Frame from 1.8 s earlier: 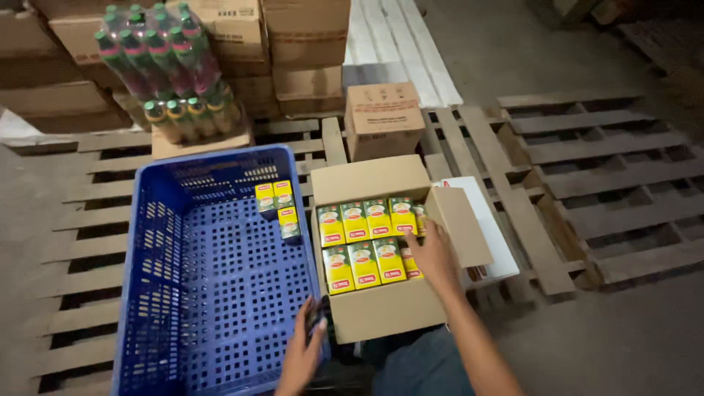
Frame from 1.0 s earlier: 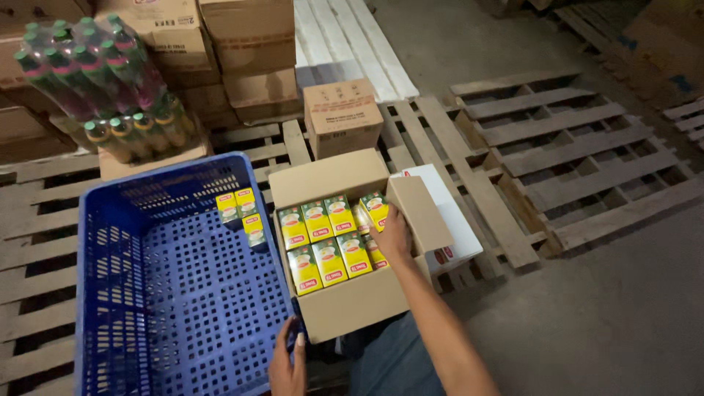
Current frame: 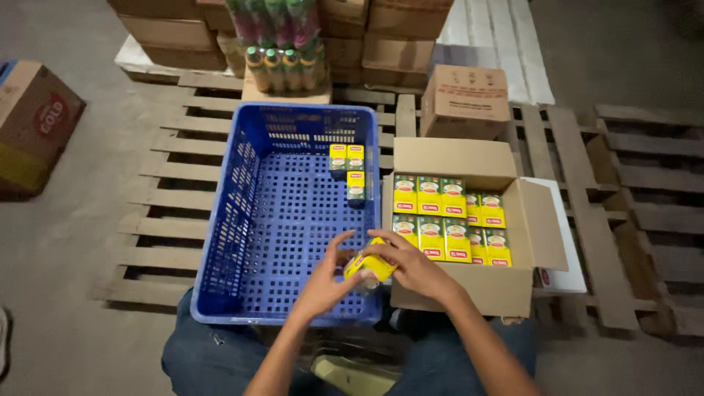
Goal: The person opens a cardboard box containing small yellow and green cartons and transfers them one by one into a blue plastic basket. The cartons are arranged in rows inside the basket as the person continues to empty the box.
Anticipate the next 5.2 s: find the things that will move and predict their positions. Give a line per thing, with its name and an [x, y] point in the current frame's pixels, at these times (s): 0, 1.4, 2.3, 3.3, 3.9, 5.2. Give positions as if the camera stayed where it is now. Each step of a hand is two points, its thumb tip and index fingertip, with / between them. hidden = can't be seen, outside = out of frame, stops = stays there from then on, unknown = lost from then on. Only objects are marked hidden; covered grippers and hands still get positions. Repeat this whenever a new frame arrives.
yellow and green tea carton: [372, 264] [338, 199] [342, 186] stops
left hand: [370, 274]/[354, 233] [335, 199]/[327, 196] [343, 182]/[330, 171] [359, 213]/[349, 172] [361, 215]/[347, 170] [393, 295]/[376, 265]
right hand: [395, 269]/[361, 252] [423, 251]/[418, 243] [426, 262]/[426, 251] [420, 250]/[418, 243] [416, 245]/[412, 239] [448, 244]/[474, 222]

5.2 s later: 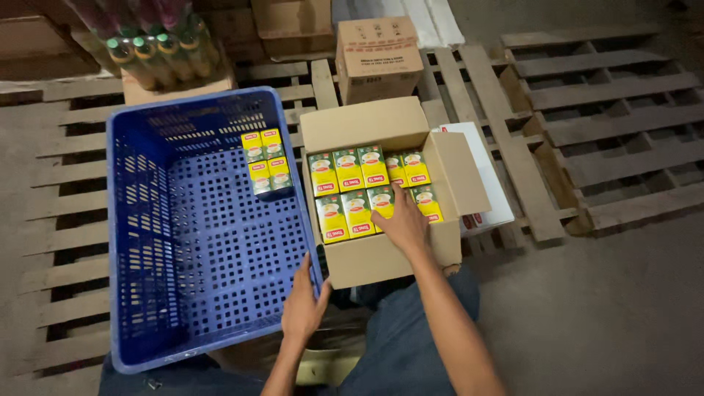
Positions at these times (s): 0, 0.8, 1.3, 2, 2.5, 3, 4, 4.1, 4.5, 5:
yellow and green tea carton: [383, 207] [384, 203] [392, 198] [309, 260] [273, 244] [295, 231] [288, 208] stops
left hand: [329, 280]/[307, 254] [328, 280]/[306, 256] [328, 280]/[305, 254] [287, 275]/[284, 247] [283, 248]/[269, 233] [298, 235]/[289, 227] [289, 211]/[277, 204] [289, 211]/[278, 205] [290, 206]/[281, 209] [289, 205]/[282, 208]
right hand: [373, 214]/[394, 184] [373, 214]/[396, 186] [379, 212]/[400, 186] [336, 270]/[297, 257] [333, 232]/[315, 210] [344, 222]/[339, 209] stops

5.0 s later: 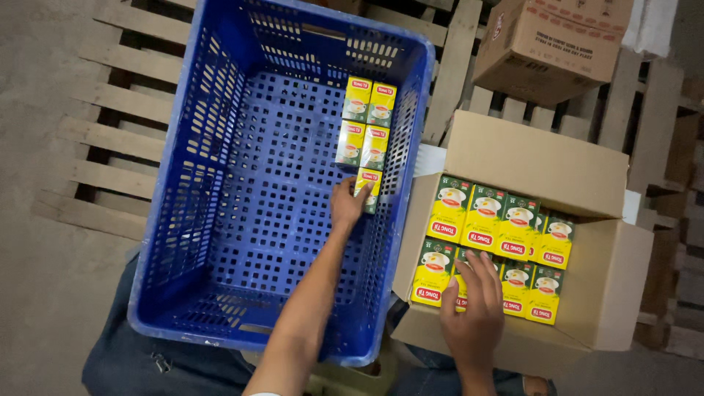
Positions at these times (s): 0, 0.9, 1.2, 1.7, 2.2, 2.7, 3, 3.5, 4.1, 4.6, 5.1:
yellow and green tea carton: [518, 228] [518, 228] [518, 228] [528, 229] [531, 237] [482, 293] [383, 328] [327, 223] [345, 197] [347, 186] [347, 182]
left hand: [370, 184]/[357, 180] [375, 271]/[368, 249] [378, 315]/[377, 283] [379, 318]/[379, 285] [382, 319]/[379, 287] [360, 295]/[360, 266] [352, 325]/[350, 268] [331, 225]/[318, 206] [341, 197]/[337, 183] [345, 185]/[341, 174] [363, 200]/[354, 173]
right hand: [456, 282]/[457, 264] [481, 282]/[481, 271] [515, 250]/[544, 236] [494, 247]/[552, 217] [507, 252]/[554, 228] [496, 317]/[495, 274] [408, 334]/[373, 310] [411, 275]/[404, 252] stops

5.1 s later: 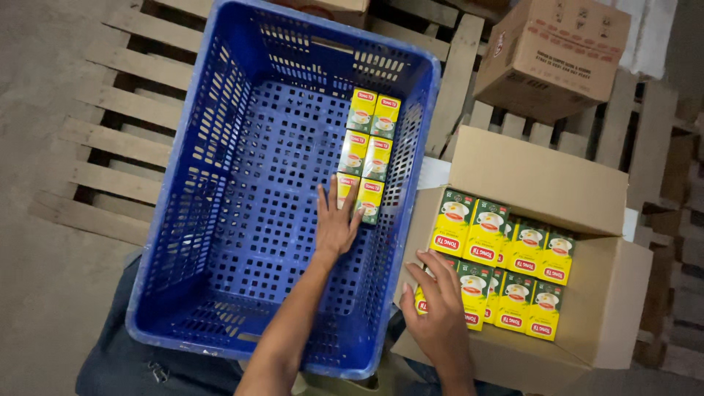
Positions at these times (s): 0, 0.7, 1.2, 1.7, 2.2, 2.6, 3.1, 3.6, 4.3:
yellow and green tea carton: [472, 295] [472, 295] [472, 295] [472, 295] [472, 295] [470, 286] [486, 288] [542, 357] [357, 359]
left hand: [363, 209]/[354, 182] [373, 208]/[363, 178] [372, 206]/[363, 177] [367, 222]/[354, 190] [349, 313]/[347, 281] [346, 300]/[342, 279] [345, 304]/[338, 282] [350, 309]/[347, 287] [352, 367]/[345, 297]
right hand: [409, 285]/[406, 267] [409, 285]/[406, 266] [411, 286]/[407, 267] [435, 296]/[424, 285] [470, 309]/[492, 292] [452, 296]/[493, 262] [463, 297]/[509, 274] [517, 364]/[575, 322] [373, 357]/[339, 350]

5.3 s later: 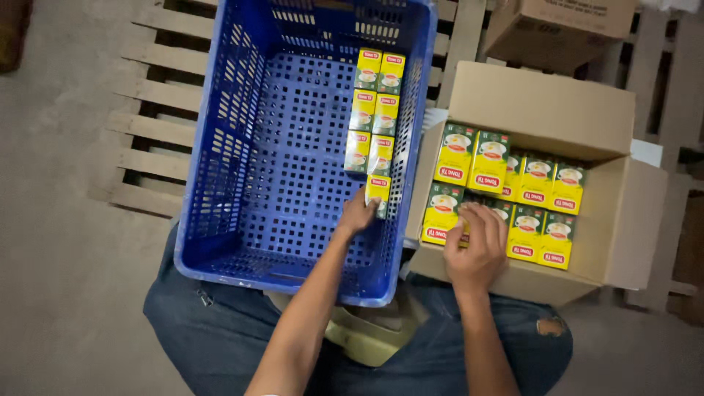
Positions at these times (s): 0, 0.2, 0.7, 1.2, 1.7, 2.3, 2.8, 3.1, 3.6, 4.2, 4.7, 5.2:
left hand: [380, 197]/[373, 186] [380, 197]/[371, 187] [381, 195]/[368, 185] [384, 192]/[371, 183] [381, 192]/[360, 186] [359, 156]/[339, 149] [358, 109]/[341, 100] [368, 83]/[353, 74] [369, 89]/[356, 73] [396, 80]/[357, 59] [394, 79]/[359, 60] [393, 106]/[381, 80]
right hand: [459, 222]/[459, 211] [462, 219]/[462, 210] [461, 219]/[461, 210] [462, 219]/[462, 210] [463, 220]/[462, 212] [466, 220]/[462, 210] [460, 220]/[458, 209] [463, 229]/[461, 221] [461, 237]/[465, 232] [466, 249]/[466, 244] [467, 262]/[466, 253] [466, 283]/[465, 260]

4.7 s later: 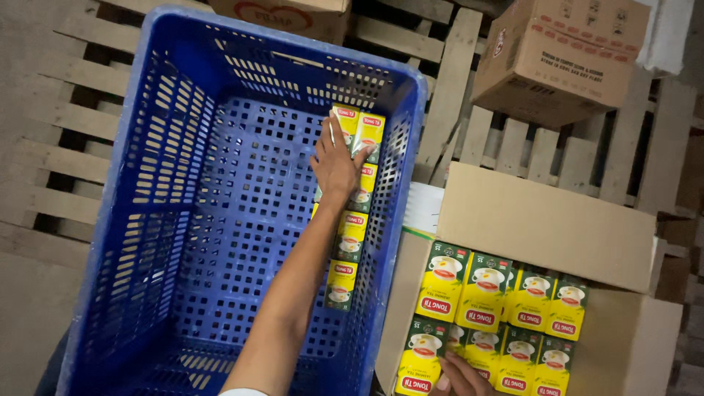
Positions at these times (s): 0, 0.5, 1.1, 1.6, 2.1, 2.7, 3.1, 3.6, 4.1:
left hand: [371, 145]/[331, 117] [368, 178]/[355, 147] [369, 194]/[357, 159] [371, 209]/[354, 176] [300, 239]/[299, 251] [341, 273]/[339, 255] [341, 272]/[336, 261] [342, 265]/[330, 257] [308, 337]/[298, 308]
right hand: [446, 373]/[445, 358] [443, 386]/[443, 360] [446, 372]/[446, 358] [447, 374]/[446, 361] [451, 382]/[445, 362] [458, 388]/[447, 369] [452, 383]/[446, 365] [449, 376]/[448, 369] [466, 322]/[508, 298]

